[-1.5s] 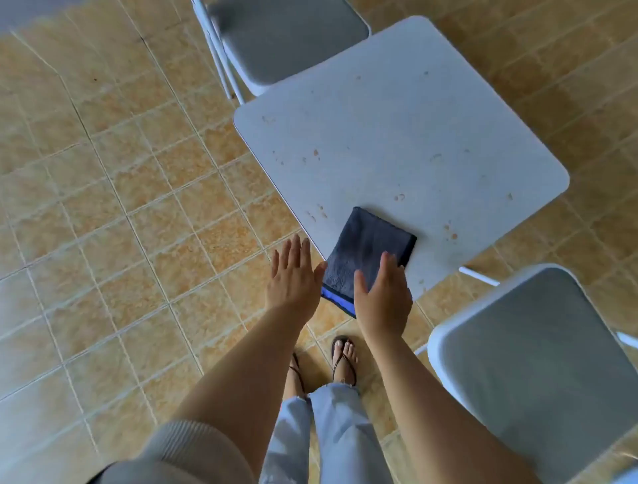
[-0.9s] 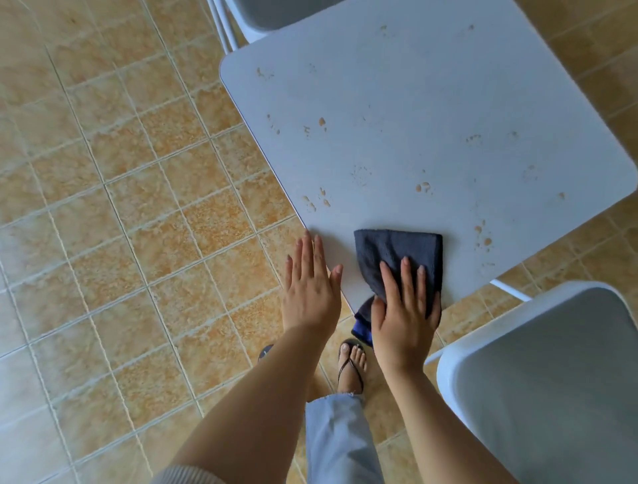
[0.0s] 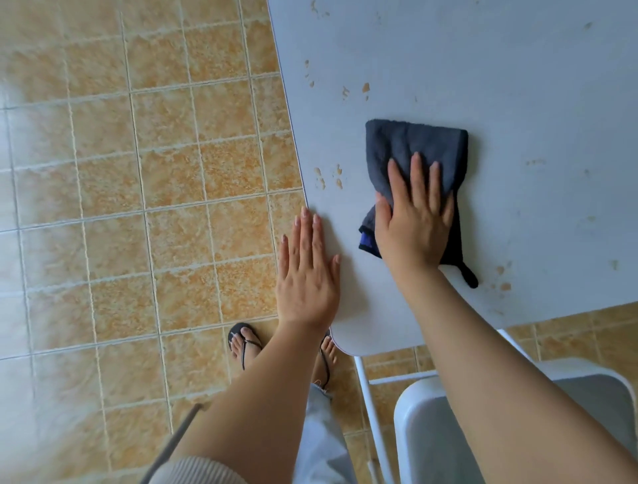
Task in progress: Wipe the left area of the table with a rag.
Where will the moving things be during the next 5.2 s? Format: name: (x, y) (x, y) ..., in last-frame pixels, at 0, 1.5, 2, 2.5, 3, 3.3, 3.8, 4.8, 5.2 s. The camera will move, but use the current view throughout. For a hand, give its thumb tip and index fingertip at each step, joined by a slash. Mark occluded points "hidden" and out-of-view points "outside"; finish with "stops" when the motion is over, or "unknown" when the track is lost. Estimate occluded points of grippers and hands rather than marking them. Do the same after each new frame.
dark gray folded rag: (416, 188) (411, 195) (380, 174) (372, 107) (399, 96) (358, 101) (368, 68) (413, 41) outside
left hand: (330, 252)/(309, 218) (321, 191)/(299, 162) (317, 170)/(295, 143) (311, 148)/(290, 119) (305, 132)/(287, 102) (304, 132)/(286, 104) (304, 111)/(282, 85) (306, 60)/(283, 34) (307, 58)/(282, 34)
right hand: (381, 199)/(389, 168) (394, 211)/(392, 178) (364, 186)/(369, 161) (345, 114)/(354, 90) (366, 97)/(379, 72) (342, 117)/(338, 88) (343, 85)/(346, 59) (393, 55)/(393, 27) (325, 21)/outside

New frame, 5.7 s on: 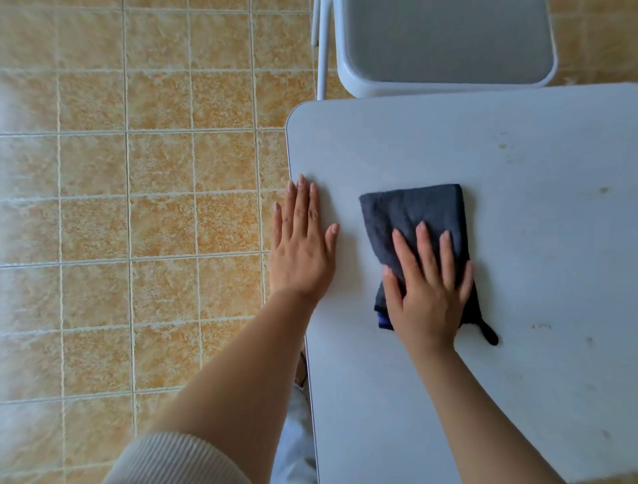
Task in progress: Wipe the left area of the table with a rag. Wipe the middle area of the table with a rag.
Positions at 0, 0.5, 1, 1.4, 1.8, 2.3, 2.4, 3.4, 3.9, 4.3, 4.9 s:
dark gray folded rag: (421, 252) (404, 237) (404, 152) (419, 253) (359, 196) (403, 154) (376, 157) (406, 347) (445, 427) (434, 418) (529, 383)
left hand: (330, 222)/(306, 185) (325, 222)/(305, 187) (324, 221)/(304, 186) (315, 256)/(295, 220) (309, 270)/(291, 232) (310, 269)/(293, 232) (310, 269)/(293, 233) (341, 356)/(326, 307) (347, 347)/(329, 305) (409, 351)/(394, 305) (432, 352)/(429, 311)
right hand: (392, 264)/(401, 234) (393, 251)/(393, 222) (375, 162)/(383, 134) (396, 264)/(399, 232) (342, 216)/(336, 184) (368, 165)/(375, 136) (348, 172)/(352, 144) (375, 342)/(394, 317) (419, 418)/(437, 390) (410, 426)/(429, 396) (493, 373)/(517, 355)

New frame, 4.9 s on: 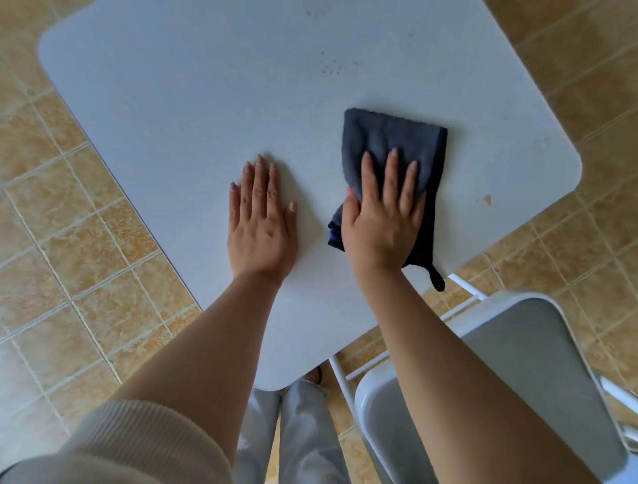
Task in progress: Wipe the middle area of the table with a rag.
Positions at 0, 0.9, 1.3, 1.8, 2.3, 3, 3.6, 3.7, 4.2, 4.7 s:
dark gray folded rag: (389, 185) (371, 240) (448, 178) (463, 214) (431, 159) (475, 99) (380, 93) (345, 96) (394, 103) (397, 133)
left hand: (284, 201)/(262, 165) (295, 160)/(283, 122) (301, 138)/(288, 103) (315, 139)/(302, 100) (319, 139)/(307, 98) (318, 139)/(307, 98) (282, 103)/(274, 71) (254, 79)/(244, 45) (243, 66)/(231, 31) (256, 29)/outside
right hand: (355, 194)/(369, 166) (345, 244)/(362, 214) (414, 165)/(441, 151) (437, 205)/(461, 186) (403, 165)/(418, 138) (446, 97)/(465, 77) (345, 94)/(363, 70) (317, 102)/(331, 74) (356, 94)/(382, 75) (371, 140)/(389, 112)

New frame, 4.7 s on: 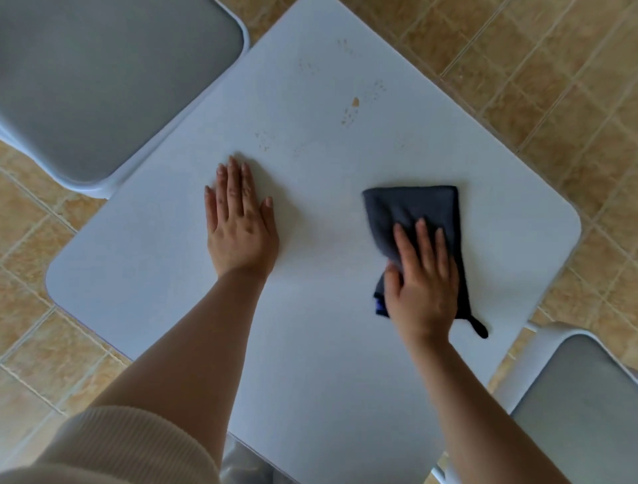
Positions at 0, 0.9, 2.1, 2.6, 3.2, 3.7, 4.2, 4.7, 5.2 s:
dark gray folded rag: (419, 250) (442, 169) (301, 150) (317, 145) (372, 127) (386, 121) (307, 49) (259, 152) (321, 151)
left hand: (260, 199)/(235, 166) (259, 196)/(233, 164) (237, 201)/(209, 172) (208, 209)/(182, 182) (248, 132)/(221, 99) (246, 133)/(222, 101) (244, 131)/(220, 101) (181, 183)/(159, 159) (162, 238)/(133, 212)
right hand: (396, 261)/(403, 229) (410, 168)/(424, 141) (288, 174)/(278, 146) (289, 160)/(291, 130) (344, 134)/(351, 107) (359, 127)/(366, 100) (286, 70)/(283, 43) (235, 181)/(229, 149) (298, 164)/(299, 133)

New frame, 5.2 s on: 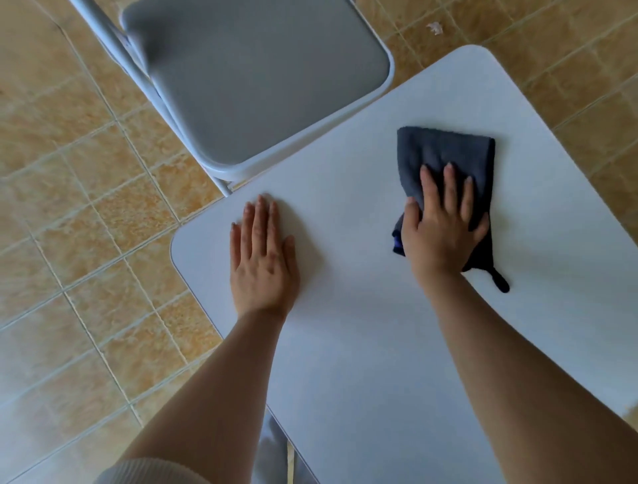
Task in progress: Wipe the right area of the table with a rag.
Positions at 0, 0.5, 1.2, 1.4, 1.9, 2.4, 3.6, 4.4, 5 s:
dark gray folded rag: (445, 195) (374, 227) (316, 278) (368, 316) (321, 281) (278, 229) (342, 322) (359, 318) (314, 265)
left hand: (281, 236)/(262, 205) (277, 236)/(261, 204) (256, 304)/(232, 273) (260, 318)/(234, 287) (258, 320)/(234, 288) (255, 333)/(226, 305) (267, 361)/(239, 329) (276, 350)/(247, 320) (269, 360)/(239, 329)
right hand: (417, 200)/(427, 172) (364, 244)/(360, 215) (296, 293)/(293, 261) (348, 329)/(344, 295) (314, 297)/(304, 266) (262, 247)/(249, 218) (318, 335)/(316, 300) (347, 337)/(338, 305) (298, 286)/(289, 255)

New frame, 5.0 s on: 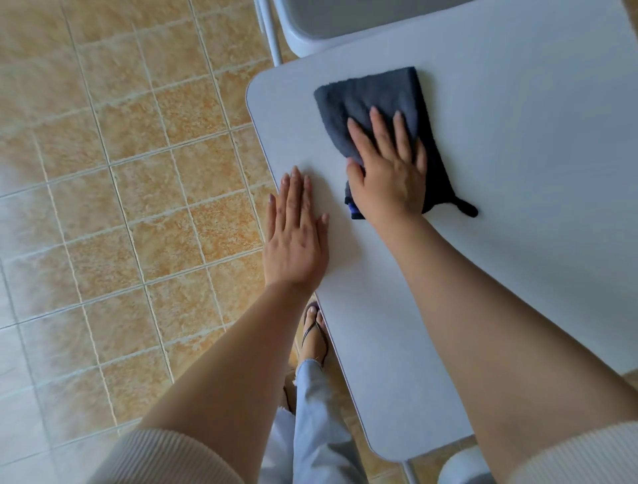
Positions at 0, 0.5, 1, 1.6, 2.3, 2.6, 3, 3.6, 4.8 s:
dark gray folded rag: (380, 141) (399, 308) (419, 332) (455, 342) (538, 292) (568, 339) (608, 271) outside (613, 164)
left hand: (318, 212)/(296, 177) (329, 278)/(307, 238) (364, 300)/(348, 257) (365, 295)/(348, 256) (459, 270)/(447, 229) (517, 251)/(501, 208) (523, 237)/(515, 197) (524, 239)/(515, 198) (515, 153)/(514, 113)
right hand: (358, 159)/(358, 126) (385, 324)/(382, 290) (391, 341)/(407, 307) (421, 338)/(445, 311) (501, 290)/(524, 264) (543, 346)/(558, 313) (572, 265)/(594, 241) outside (582, 162)/(599, 139)

